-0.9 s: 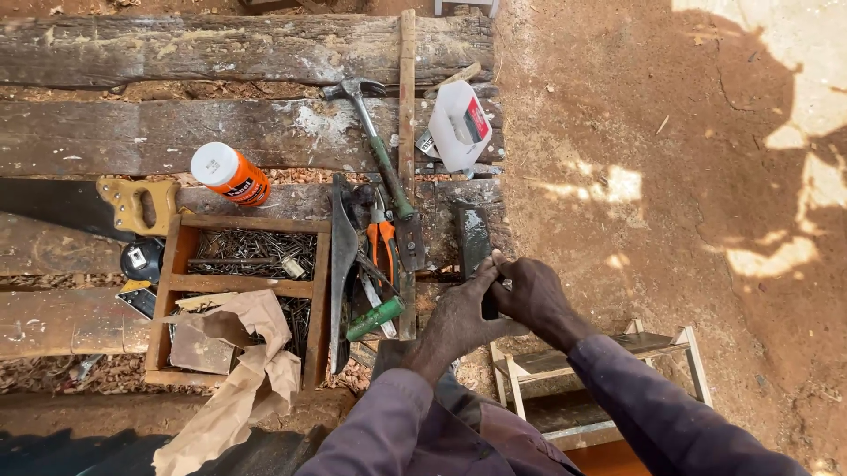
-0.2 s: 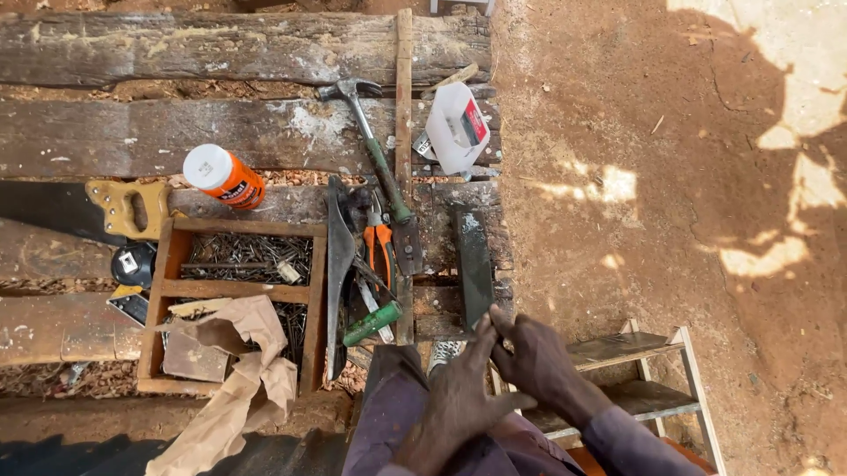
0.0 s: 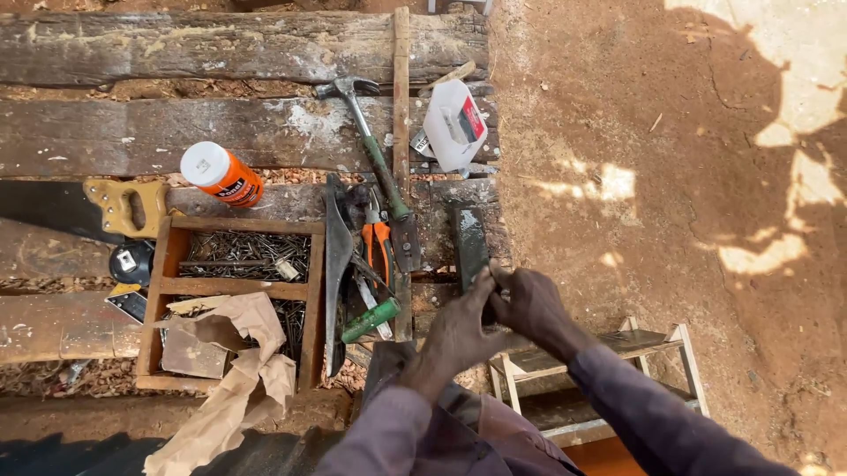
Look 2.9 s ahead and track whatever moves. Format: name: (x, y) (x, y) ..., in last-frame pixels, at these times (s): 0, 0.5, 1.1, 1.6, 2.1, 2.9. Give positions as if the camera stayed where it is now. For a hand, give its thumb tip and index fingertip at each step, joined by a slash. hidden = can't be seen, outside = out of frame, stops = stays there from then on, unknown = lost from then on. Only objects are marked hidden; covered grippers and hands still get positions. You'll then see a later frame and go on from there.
flat metal plane blade: (499, 294) (500, 294) (500, 286) (505, 288) (501, 294) (548, 340)
left hand: (529, 342)/(498, 280) (533, 345)/(502, 279) (525, 329)/(502, 260) (538, 331)/(501, 255) (530, 339)/(497, 266) (499, 337)/(480, 315)
right hand: (484, 299)/(489, 291) (484, 304)/(492, 295) (484, 292)/(490, 286) (495, 277)/(497, 281) (488, 281)/(492, 290) (555, 335)/(515, 307)

